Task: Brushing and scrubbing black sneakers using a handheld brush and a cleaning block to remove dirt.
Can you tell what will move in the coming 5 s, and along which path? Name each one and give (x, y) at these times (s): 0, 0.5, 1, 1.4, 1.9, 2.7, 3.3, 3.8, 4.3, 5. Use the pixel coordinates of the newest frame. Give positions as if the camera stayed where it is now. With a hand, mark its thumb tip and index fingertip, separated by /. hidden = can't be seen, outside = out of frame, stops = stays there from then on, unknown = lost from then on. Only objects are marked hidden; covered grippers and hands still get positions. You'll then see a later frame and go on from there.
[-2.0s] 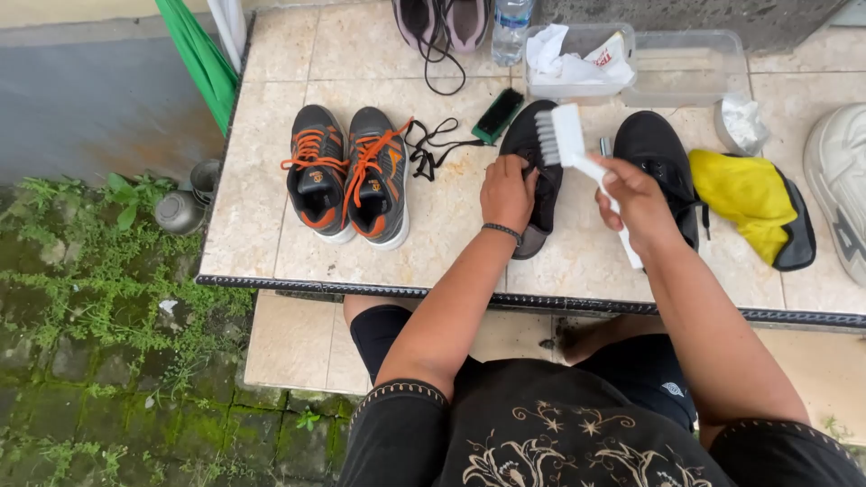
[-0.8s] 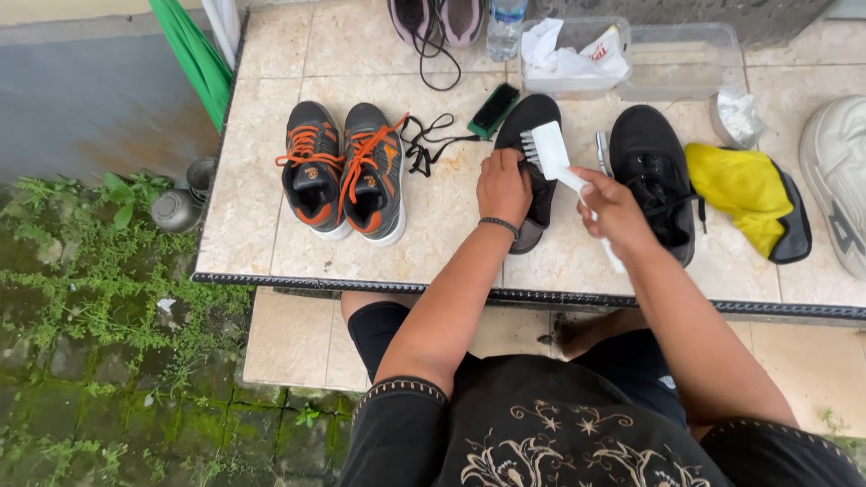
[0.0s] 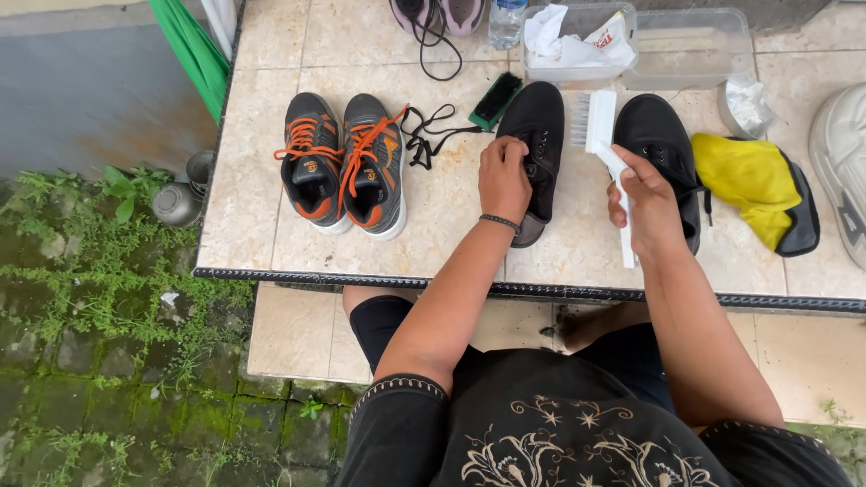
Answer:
white long-handled scrub brush: (610, 161) (604, 169) (592, 170) (638, 122) (675, 67) (681, 50) (575, 174) (562, 142) (578, 194) (586, 155)
left hand: (520, 159)/(523, 155) (539, 158)/(526, 175) (539, 159)/(534, 162) (530, 155)/(528, 155) (524, 157)/(528, 156) (523, 160)/(529, 161) (522, 162)/(529, 167) (520, 159)/(527, 163) (519, 162)/(528, 164) (515, 161)/(526, 156)
right hand: (627, 171)/(615, 148) (622, 180)/(611, 160) (609, 181)/(598, 162) (656, 141)/(651, 111) (683, 74)/(683, 58) (686, 58)/(688, 34) (596, 184)/(583, 169) (573, 150)/(564, 133) (596, 205)/(586, 186) (603, 166)/(591, 147)

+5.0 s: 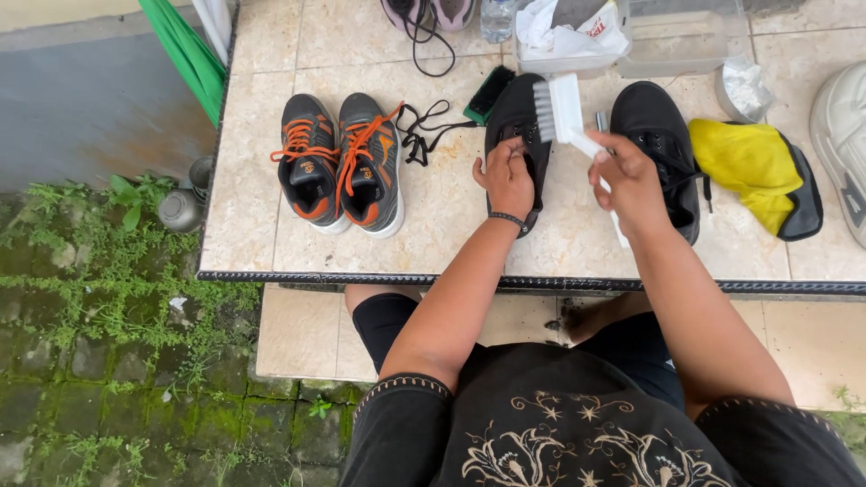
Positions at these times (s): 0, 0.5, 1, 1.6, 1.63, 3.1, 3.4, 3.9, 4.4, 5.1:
white long-handled scrub brush: (586, 143) (572, 128) (595, 161) (585, 143) (582, 153) (578, 180) (587, 229) (566, 157) (584, 210) (579, 204)
right hand: (604, 154)/(591, 135) (585, 137)/(577, 119) (607, 177)/(601, 154) (601, 160)/(593, 138) (599, 167)/(590, 145) (591, 193)/(585, 173) (602, 241)/(592, 221) (579, 171)/(572, 149) (601, 225)/(592, 204) (595, 218)/(586, 198)

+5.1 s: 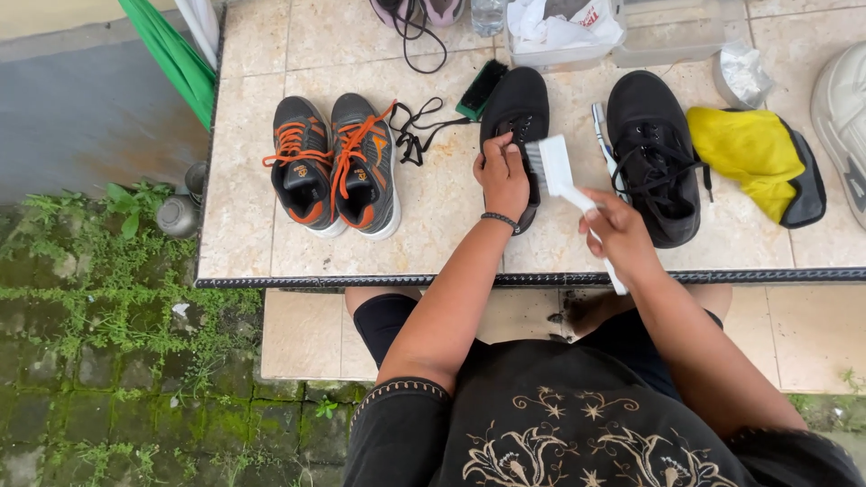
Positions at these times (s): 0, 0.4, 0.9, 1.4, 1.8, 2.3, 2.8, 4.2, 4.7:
white long-handled scrub brush: (576, 199) (577, 219) (572, 170) (573, 177) (574, 199) (576, 179) (577, 170) (561, 193) (577, 167)
left hand: (512, 145)/(513, 138) (515, 151)/(511, 144) (511, 150)/(509, 142) (509, 152)/(508, 142) (507, 151)/(505, 142) (509, 151)/(508, 143) (519, 148)/(513, 140) (495, 145)/(492, 137) (507, 146)/(503, 136)
right hand: (593, 213)/(583, 192) (590, 233)/(581, 213) (585, 182)/(579, 164) (589, 192)/(583, 172) (591, 215)/(582, 196) (591, 193)/(584, 174) (592, 185)/(585, 168) (571, 217)/(567, 186) (587, 185)/(583, 158)

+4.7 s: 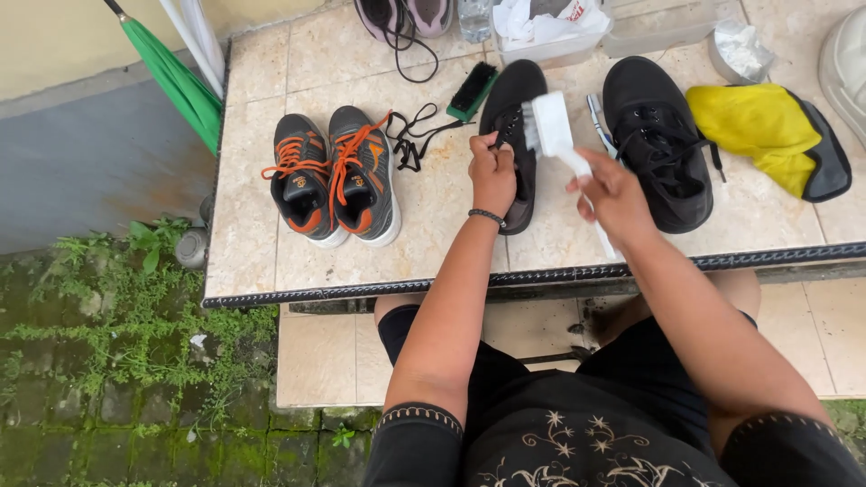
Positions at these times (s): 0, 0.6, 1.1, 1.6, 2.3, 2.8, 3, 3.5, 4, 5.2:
white long-handled scrub brush: (574, 161) (574, 225) (668, 69) (660, 25) (663, 14) outside outside outside (606, 158) (557, 229)
left hand: (503, 149)/(499, 140) (510, 150)/(508, 143) (544, 165)/(516, 141) (553, 190)/(527, 187) (552, 189)/(525, 187) (552, 190)/(525, 188) (552, 192)/(524, 192) (540, 199)/(522, 193) (523, 193)/(520, 200) (503, 192)/(516, 185)
right hand: (585, 178)/(579, 152) (584, 246)/(578, 216) (672, 80)/(674, 43) (664, 30)/(665, 11) (667, 24)/(668, 1) outside outside outside (621, 180)/(616, 154) (569, 249)/(561, 220)

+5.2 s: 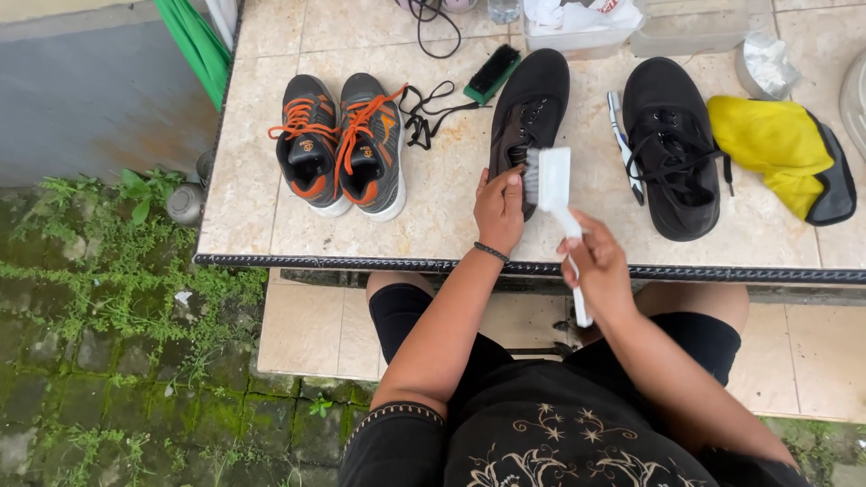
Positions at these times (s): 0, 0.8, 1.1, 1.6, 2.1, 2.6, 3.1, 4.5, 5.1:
white long-handled scrub brush: (564, 219) (570, 218) (576, 168) (578, 163) (570, 205) (563, 212) (569, 200) (562, 193) (575, 149)
left hand: (515, 176)/(527, 171) (508, 171)/(522, 161) (513, 171)/(528, 161) (533, 181)/(537, 165) (531, 179)/(529, 154) (518, 174)/(512, 146) (520, 176)/(518, 152) (482, 169)/(496, 151) (482, 171)/(496, 152)
right hand: (573, 240)/(569, 211) (585, 237)/(576, 211) (588, 189)/(585, 164) (587, 183)/(584, 160) (578, 223)/(574, 197) (574, 231)/(569, 205) (577, 224)/(577, 194) (572, 213)/(567, 184) (583, 169)/(582, 144)

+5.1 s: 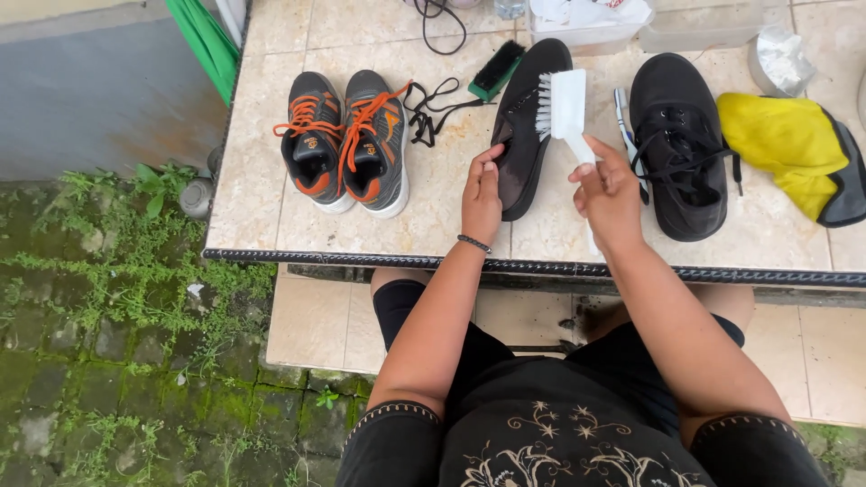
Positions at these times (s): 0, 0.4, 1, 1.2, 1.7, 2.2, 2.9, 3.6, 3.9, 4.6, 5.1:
white long-handled scrub brush: (579, 146) (562, 225) (565, 237) (592, 236) (576, 191) (615, 165) (743, 7) (711, 14) outside outside (589, 82)
black sneaker without laces: (530, 127) (533, 123) (537, 128) (537, 131) (530, 132) (528, 131) (532, 127) (539, 128) (537, 127) (545, 137) (548, 144)
left hand: (485, 168)/(499, 149) (496, 167)/(509, 150) (513, 167)/(522, 153) (528, 172)/(530, 160) (530, 171)/(529, 160) (536, 198)/(532, 174) (540, 195)/(502, 161) (540, 195)/(508, 170) (536, 185)/(505, 181) (528, 191)/(516, 168) (546, 199)/(538, 192)
right hand: (587, 166)/(587, 141) (573, 250)/(568, 219) (574, 259)/(569, 231) (602, 257)/(598, 230) (586, 210)/(583, 183) (623, 188)/(624, 156) (735, 24)/outside (719, 19)/(723, 6) outside outside (597, 83)/(608, 79)

